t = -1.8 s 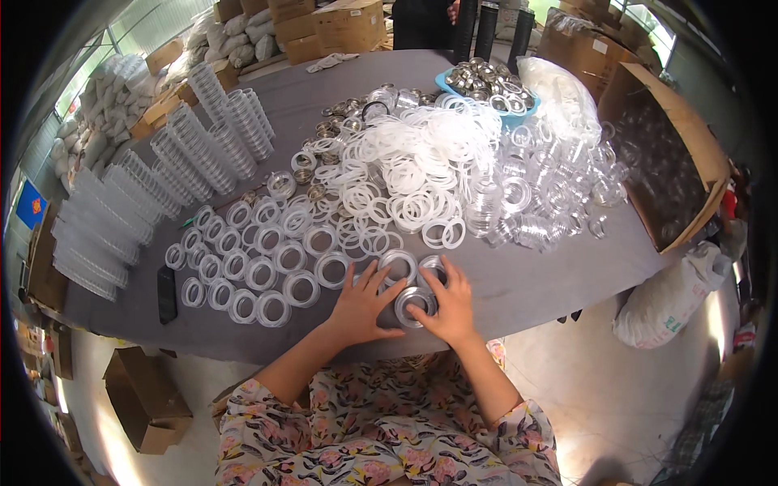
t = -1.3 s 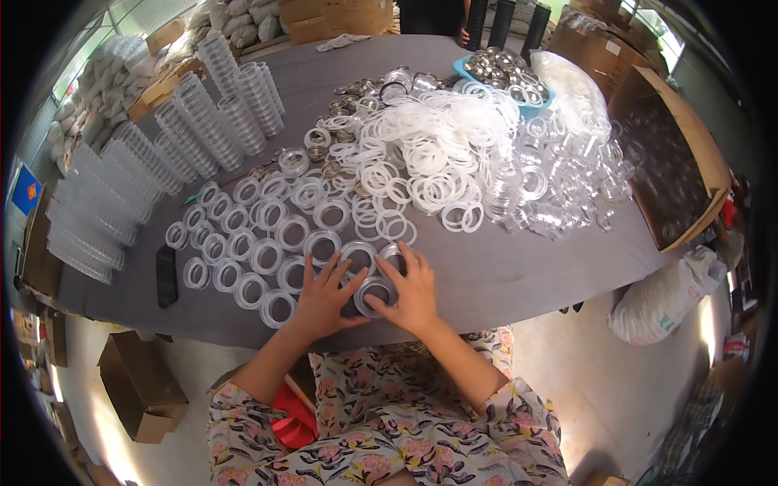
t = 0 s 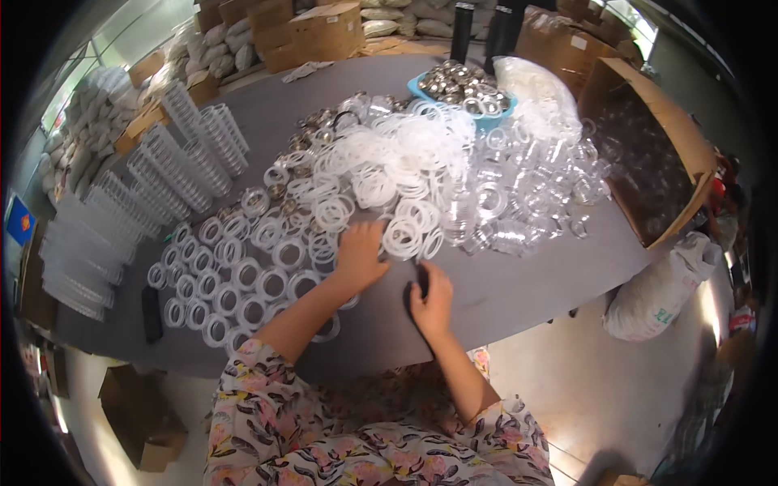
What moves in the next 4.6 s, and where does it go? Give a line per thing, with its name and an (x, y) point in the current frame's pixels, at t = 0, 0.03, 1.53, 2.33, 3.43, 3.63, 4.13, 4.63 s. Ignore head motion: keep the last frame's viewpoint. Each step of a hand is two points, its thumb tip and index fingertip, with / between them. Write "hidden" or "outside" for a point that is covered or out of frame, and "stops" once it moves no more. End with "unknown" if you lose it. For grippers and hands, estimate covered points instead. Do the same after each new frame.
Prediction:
clear plastic ring lid: hidden hidden (404, 260) (405, 276) (405, 285) (405, 285) (399, 320) (399, 318)
white gasket ring: hidden hidden hidden (371, 273) (375, 278) (375, 277) (409, 300) (398, 315)
left hand: (389, 260)/(385, 228) (390, 261)/(389, 229) (359, 243)/(355, 237) (368, 265)/(369, 259) (364, 275)/(364, 269) (368, 276)/(364, 270) (390, 299)/(384, 294) (385, 313)/(383, 306)
right hand: (415, 286)/(423, 262) (416, 285)/(425, 263) (408, 264)/(411, 258) (404, 296)/(399, 288) (439, 266)/(437, 238) (419, 297)/(421, 272) (412, 342)/(420, 318) (396, 342)/(416, 297)

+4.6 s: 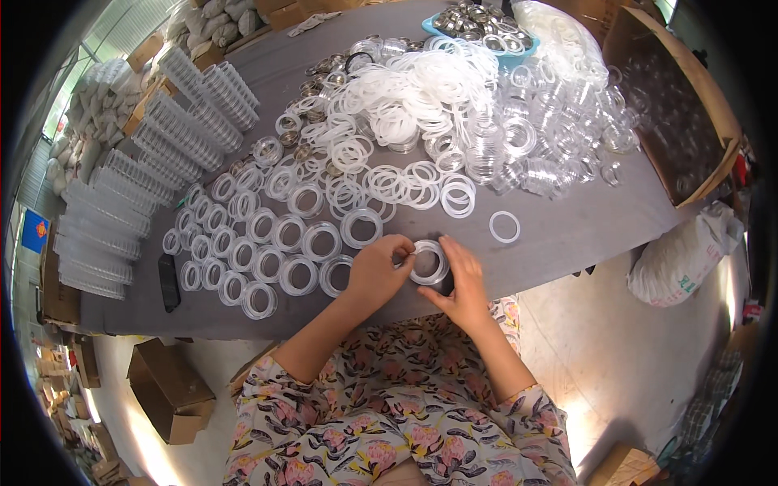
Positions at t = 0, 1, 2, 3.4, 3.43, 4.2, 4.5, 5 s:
clear plastic ring lid: (427, 262) (427, 262) (369, 252) stops
white gasket ring: (425, 260) (395, 233) (405, 219) (432, 252) (432, 253) (392, 224) (398, 235) (407, 236)
clear plastic ring lid: hidden hidden hidden hidden hidden (487, 258) (461, 279) (454, 276)
left hand: (411, 258)/(409, 250) (384, 247)/(386, 235) (384, 227)/(385, 220) (413, 260)/(413, 253) (413, 261)/(413, 253) (377, 237)/(372, 236) (379, 244)/(375, 240) (393, 252)/(389, 250)
right hand: (423, 290)/(445, 241) (416, 281)/(439, 241) (411, 276)/(419, 249) (472, 198)/(503, 171) (473, 195)/(503, 169) (448, 252)/(452, 213) (423, 281)/(415, 244) (416, 279)/(440, 229)

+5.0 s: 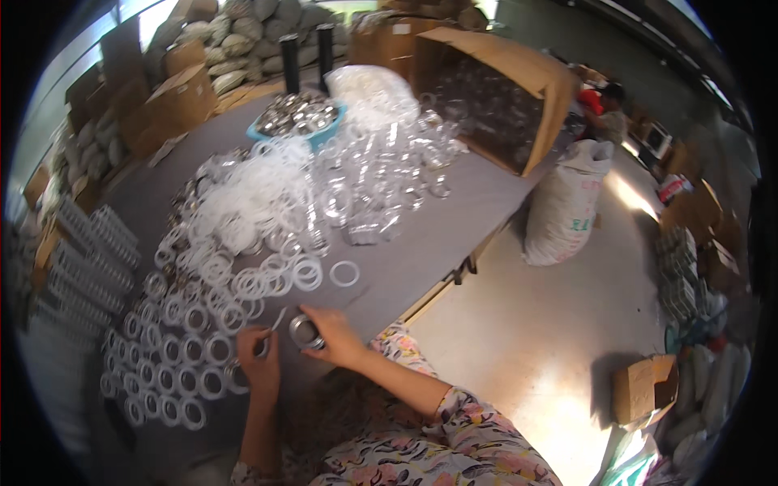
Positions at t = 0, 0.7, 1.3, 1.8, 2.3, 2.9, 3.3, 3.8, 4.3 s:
clear plastic ring lid: (256, 343) (256, 343) (256, 343) hidden hidden hidden (254, 344) (224, 350) (224, 350)
white gasket ring: (278, 320) (309, 325) (293, 317) (281, 318) (280, 306) (281, 316) (278, 322) (255, 322) (247, 326)
clear plastic ring lid: (306, 332) (292, 331) (287, 334) (266, 321) (266, 321) (269, 316) (275, 320) (253, 323) (243, 326)
left hand: (273, 336)/(269, 336) (313, 348)/(313, 343) (279, 328)/(278, 324) (267, 333)/(263, 328) (282, 319)/(282, 316) (287, 332)/(286, 328) (279, 370)/(260, 346) (252, 387)/(235, 362) (242, 384)/(221, 356)
right hand: (306, 352)/(304, 304) (314, 352)/(311, 304) (311, 350)/(306, 309) (288, 304)/(311, 311) (319, 287)/(320, 300) (319, 298)/(322, 305) (278, 352)/(269, 317) (250, 365)/(239, 326) (263, 357)/(250, 322)

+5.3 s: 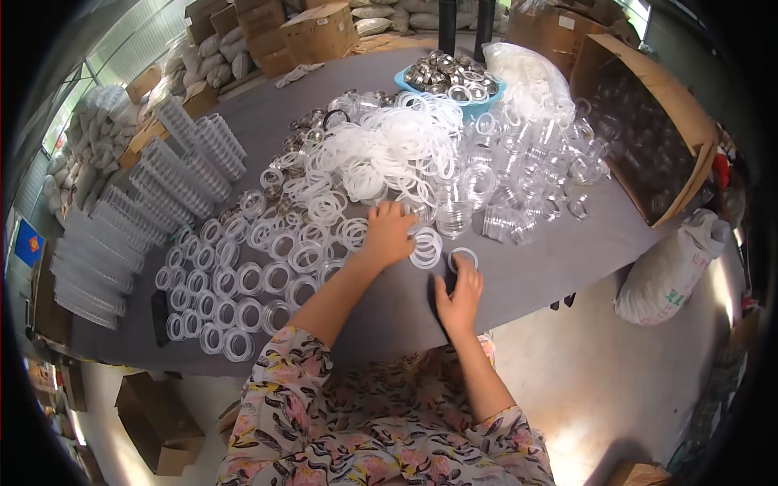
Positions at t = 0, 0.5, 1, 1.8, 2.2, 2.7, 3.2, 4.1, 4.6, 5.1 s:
white gasket ring: (462, 260) (462, 260) (462, 260) (462, 260) (466, 259) (416, 293) (416, 305) (392, 294) stops
clear plastic ring lid: hidden (414, 228) (386, 294) stops
left hand: (409, 239)/(411, 223) (419, 245)/(406, 234) (394, 310)/(390, 301) (382, 318)/(364, 288) (385, 321)/(382, 293) (398, 293)/(399, 280) (412, 320)/(418, 310) (388, 307)/(393, 299) (377, 257)/(378, 251) (416, 277)/(414, 272)
right hand: (438, 280)/(457, 256) (436, 280)/(463, 255) (414, 322)/(434, 271) (439, 300)/(446, 277) (469, 272)/(472, 269) (436, 288)/(438, 283) (447, 286)/(447, 281) (449, 295)/(454, 284) (445, 296)/(451, 283) (462, 292)/(462, 279)

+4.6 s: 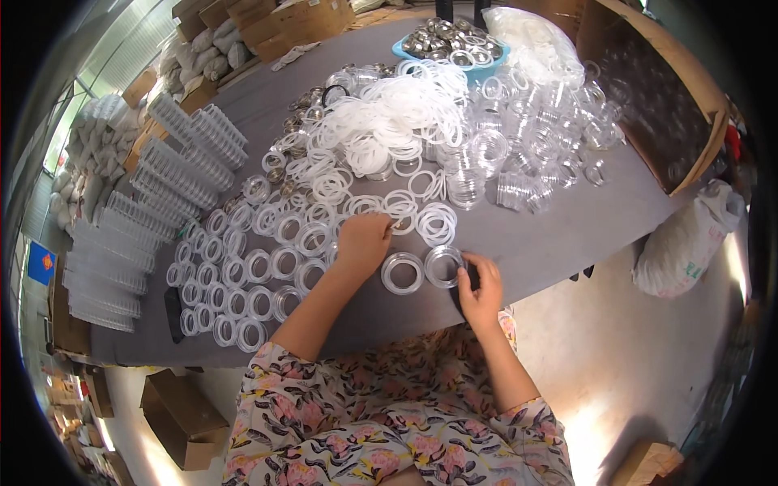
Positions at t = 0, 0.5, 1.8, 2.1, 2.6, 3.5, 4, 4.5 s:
clear plastic ring lid: (445, 266) (456, 281) stops
white gasket ring: hidden (452, 260) (452, 283) stops
clear plastic ring lid: hidden hidden hidden (468, 177) (491, 250) (498, 240) stops
white gasket ring: hidden hidden hidden (405, 212) (495, 227) (499, 239) stops
clear plastic ring lid: hidden hidden hidden hidden hidden (471, 190) (503, 233) (486, 235)
left hand: (388, 233)/(388, 227) (430, 252)/(427, 247) (426, 235)/(424, 231) (409, 223)/(410, 217) (465, 224)/(462, 219) (473, 196)/(473, 179) (465, 229)/(477, 220) (423, 233)/(429, 226)
right hand: (460, 271)/(466, 257) (478, 266)/(478, 252) (474, 218)/(482, 187) (467, 202)/(475, 176) (491, 274)/(497, 252) (476, 268)/(501, 235) (503, 258)/(505, 248) (488, 260)/(489, 251)

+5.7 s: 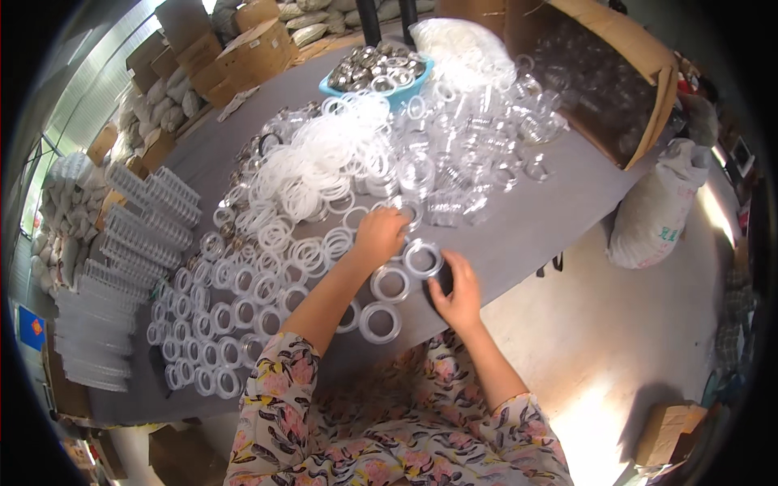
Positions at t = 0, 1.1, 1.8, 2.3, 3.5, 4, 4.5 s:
clear plastic ring lid: (422, 258) (402, 257) stops
clear plastic ring lid: (407, 214) (434, 276) stops
white gasket ring: hidden hidden (369, 237) (436, 269) stops
clear plastic ring lid: hidden hidden hidden hidden (439, 212) (425, 218) (416, 219)
left hand: (403, 230)/(406, 223) (365, 266)/(369, 254) (374, 233)/(375, 226) (424, 264)/(422, 258) (433, 216)/(430, 205) (402, 213)/(404, 206) (368, 237)/(372, 232)
right hand: (431, 280)/(444, 252) (429, 301)/(434, 282) (428, 298)/(443, 262) (428, 295)/(458, 254) (456, 229)/(463, 220) (471, 235)/(470, 228) (464, 247)/(465, 235)

